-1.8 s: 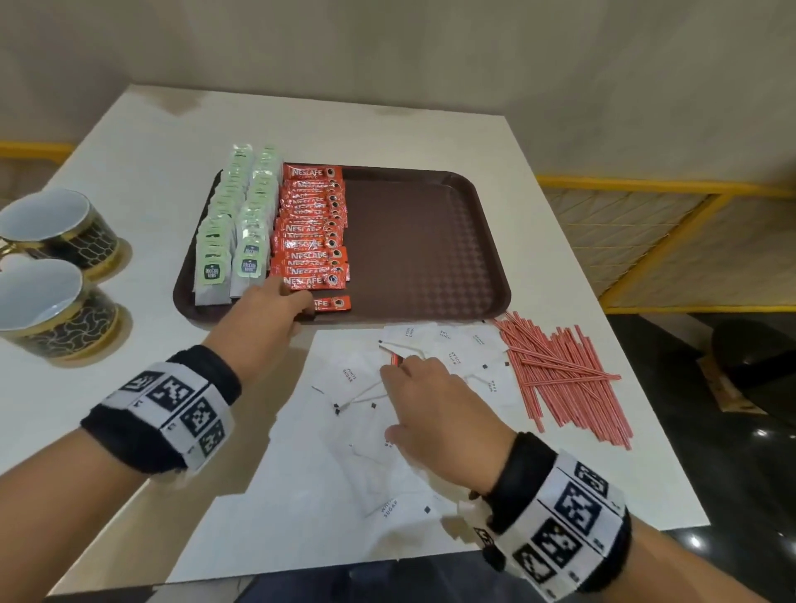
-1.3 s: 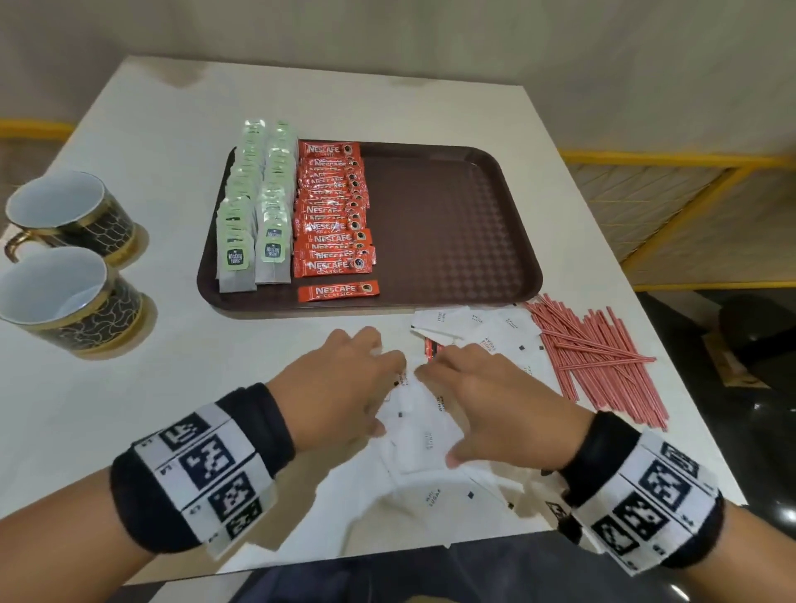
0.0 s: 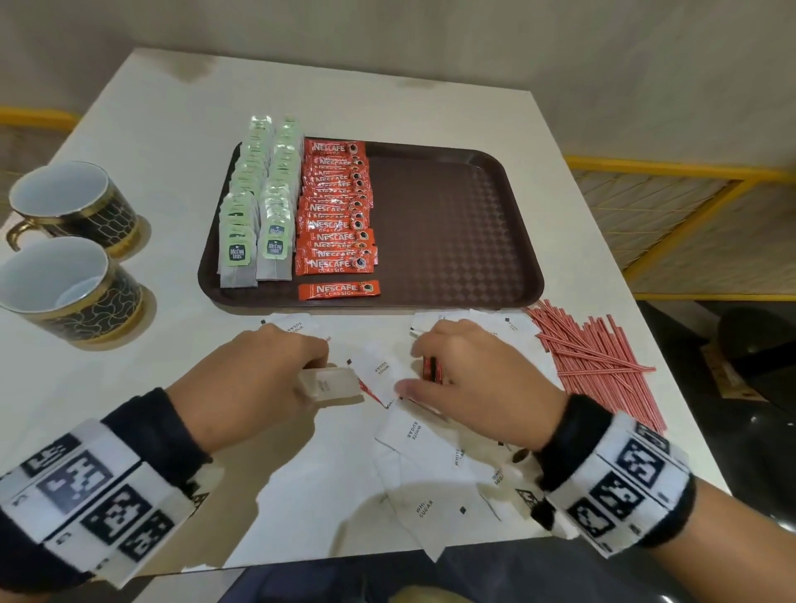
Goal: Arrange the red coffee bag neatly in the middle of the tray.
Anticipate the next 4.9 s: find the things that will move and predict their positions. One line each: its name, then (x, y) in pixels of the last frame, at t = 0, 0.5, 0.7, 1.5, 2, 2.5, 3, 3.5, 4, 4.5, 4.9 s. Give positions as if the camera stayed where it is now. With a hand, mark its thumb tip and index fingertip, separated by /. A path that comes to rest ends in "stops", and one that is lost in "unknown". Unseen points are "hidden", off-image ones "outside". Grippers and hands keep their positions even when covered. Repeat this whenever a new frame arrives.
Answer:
red Nescafe coffee sachet: (371, 392) (371, 392) (377, 392) (369, 287) (322, 234) (311, 215) (323, 188) (317, 237) (331, 266) (336, 295) (340, 326)
red Nescafe coffee sachet: (430, 368) (430, 368) (430, 368) (414, 340) (379, 355) (374, 295) (366, 260) (354, 250) (372, 282) (359, 301) (359, 317)
left hand: (316, 388)/(316, 383) (309, 384)/(329, 337) (345, 385)/(357, 366) (338, 287)/(363, 273) (316, 261)/(336, 258) (329, 228)/(346, 250) (352, 218)/(349, 234) (323, 215)/(348, 245) (348, 263)/(358, 262) (369, 283)/(384, 297) (365, 346)/(374, 336)
right hand: (397, 381)/(422, 370) (404, 341)/(409, 359) (426, 338)/(451, 344) (427, 359)/(438, 347) (407, 377)/(403, 358) (394, 316)/(406, 315) (359, 271)/(371, 264) (396, 265)/(382, 259) (415, 266)/(386, 262) (383, 281)/(394, 269) (386, 319)/(375, 295)

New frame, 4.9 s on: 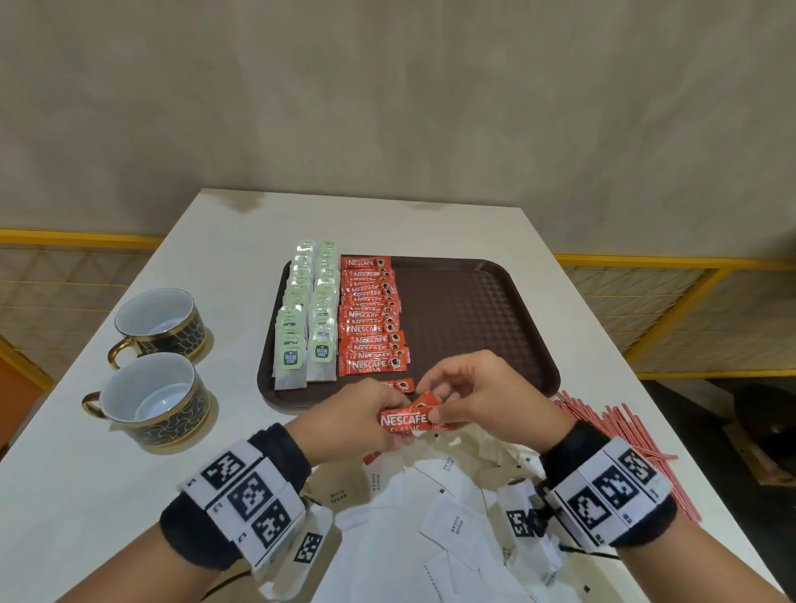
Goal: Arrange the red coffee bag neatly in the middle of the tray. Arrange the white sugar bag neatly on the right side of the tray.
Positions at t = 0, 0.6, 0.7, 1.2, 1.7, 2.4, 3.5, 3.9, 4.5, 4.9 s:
red Nescafe coffee sachet: (396, 426) (405, 445) (403, 442) (373, 368) (369, 372) (372, 360) (376, 366) stops
red Nescafe coffee sachet: (410, 418) (410, 426) (411, 424) (423, 375) (375, 386) stops
bunch of white sugar packets: hidden hidden hidden hidden hidden hidden (504, 454) (517, 461) (520, 445) (508, 397)
left hand: (414, 443)/(420, 434) (402, 444)/(411, 454) (399, 436)/(410, 446) (360, 395)/(375, 398) (329, 367)/(358, 353) (351, 394)/(370, 359) (513, 490)/(492, 453) (494, 495)/(485, 444) (482, 439)/(481, 427) (487, 385)/(499, 372)
right hand: (430, 418)/(420, 396) (425, 426)/(429, 413) (418, 429)/(418, 413) (438, 381)/(433, 369) (390, 389)/(390, 379) (393, 349)/(385, 345) (513, 513)/(538, 473) (526, 527)/(555, 474) (561, 461)/(554, 428) (534, 400)/(525, 375)

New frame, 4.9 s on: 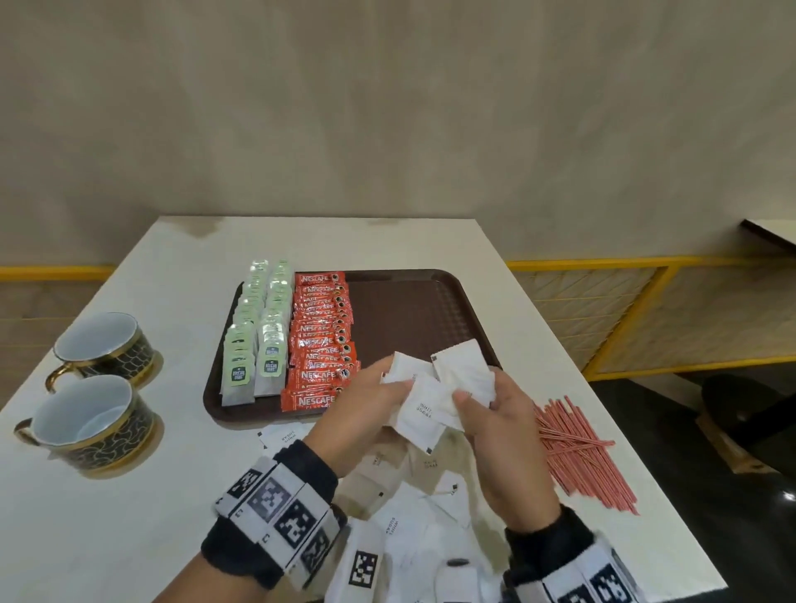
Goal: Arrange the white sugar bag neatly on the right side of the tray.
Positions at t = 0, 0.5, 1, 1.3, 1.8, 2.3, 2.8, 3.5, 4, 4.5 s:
bunch of white sugar packets: (435, 392) (371, 405) (342, 379) (327, 367) (311, 356) (326, 375) (333, 385) (323, 399) (321, 373) (331, 372)
small bunch of white sugar packets: hidden hidden (434, 422) (427, 428) (434, 424) (436, 432) (413, 376) (362, 379) hidden hidden
white sugar packet: hidden hidden hidden hidden hidden hidden hidden hidden (352, 358) (368, 367)
left hand: (416, 382)/(429, 369) (383, 401)/(388, 378) (346, 370)/(352, 348) (333, 360)/(336, 342) (314, 349)/(321, 332) (330, 373)/(341, 357) (334, 379)/(344, 362) (341, 396)/(342, 365) (336, 366)/(339, 342) (347, 366)/(345, 344)
right hand: (458, 392)/(448, 370) (400, 397)/(391, 354) (432, 463)/(469, 423) (432, 467)/(465, 419) (450, 433)/(465, 420) (446, 470)/(451, 443) (428, 391)/(413, 373) (349, 396)/(360, 369) (381, 341)/(376, 342) (394, 348)/(389, 351)

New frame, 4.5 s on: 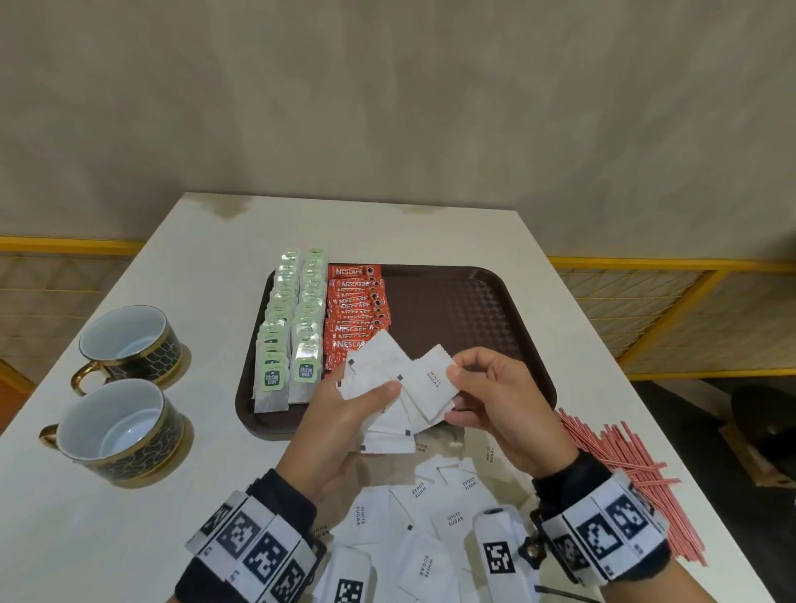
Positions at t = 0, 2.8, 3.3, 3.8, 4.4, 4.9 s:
bunch of white sugar packets: (379, 393) hidden (332, 339) (356, 294) (366, 296) (356, 298)
white sugar packet: (423, 392) (398, 264) stops
white sugar packet: (433, 378) hidden (426, 269) (426, 246) stops

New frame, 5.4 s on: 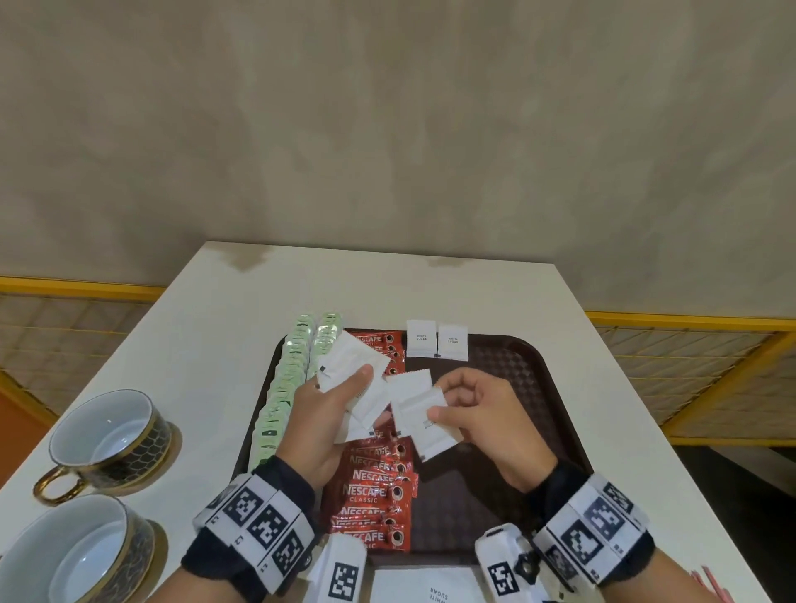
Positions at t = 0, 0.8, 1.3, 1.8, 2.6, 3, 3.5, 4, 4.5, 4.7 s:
bunch of white sugar packets: (354, 383) (337, 408) (341, 408) (350, 408) (366, 392) (373, 385) (395, 400) (396, 402) (385, 394) (343, 387)
white sugar packet: (432, 425) (435, 356) (455, 349) (450, 347) (451, 345) (452, 343) (452, 343) (452, 343) (452, 343) hidden
white sugar packet: (409, 397) (426, 344) stops
white sugar packet: hidden hidden hidden hidden (413, 349) (439, 384) (461, 378) (451, 404) (444, 383) (449, 361)
white sugar packet: hidden hidden hidden hidden hidden hidden (420, 394) (432, 391) (430, 378) (439, 358)
left hand: (371, 371)/(371, 359) (358, 393)/(355, 383) (361, 395)/(360, 383) (369, 396)/(370, 387) (386, 385)/(381, 370) (392, 378)/(388, 365) (410, 394)/(411, 375) (425, 394)/(422, 375) (410, 383)/(409, 372) (365, 367)/(362, 356)
right hand: (431, 412)/(434, 396) (435, 350)/(442, 338) (466, 352)/(472, 341) (459, 344)/(466, 327) (425, 351)/(427, 345) (448, 375)/(425, 371) (465, 364)/(447, 370) (439, 398)/(443, 353) (450, 378)/(453, 371) (458, 362)/(462, 355)

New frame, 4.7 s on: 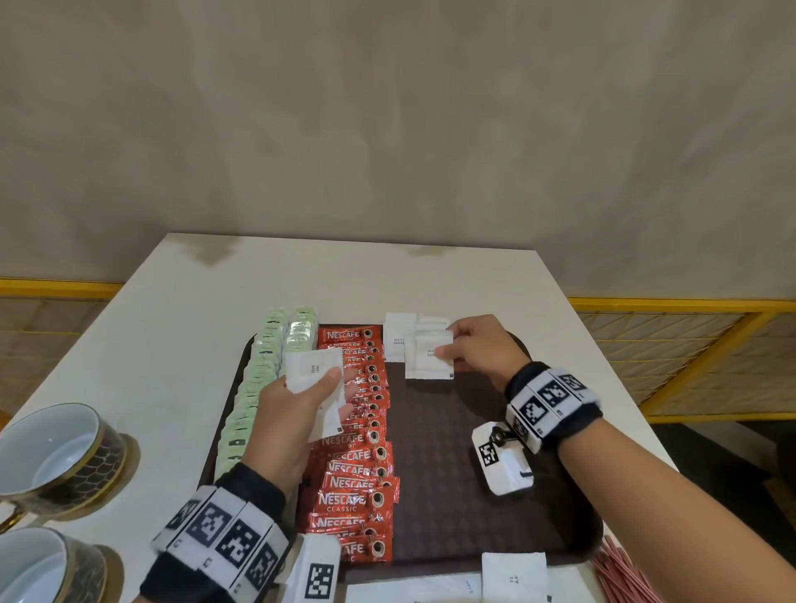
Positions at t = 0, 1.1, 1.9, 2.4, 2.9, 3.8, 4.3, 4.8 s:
bunch of white sugar packets: (316, 390) (318, 402) (309, 412) (308, 411) (316, 413) (340, 434) stops
white sugar packet: (419, 353) (408, 349) (406, 353) (407, 349) stops
left hand: (339, 368)/(336, 356) (330, 374)/(338, 364) (325, 384)/(329, 372) (324, 386)/(330, 376) (330, 384)/(334, 374) (353, 408)/(362, 402) stops
right hand: (439, 357)/(443, 349) (442, 350)/(455, 337) (395, 353)/(413, 328) (403, 350)/(414, 330) (404, 352)/(405, 323) (409, 337)/(405, 337) (413, 351)/(395, 329) (405, 347)/(398, 329)

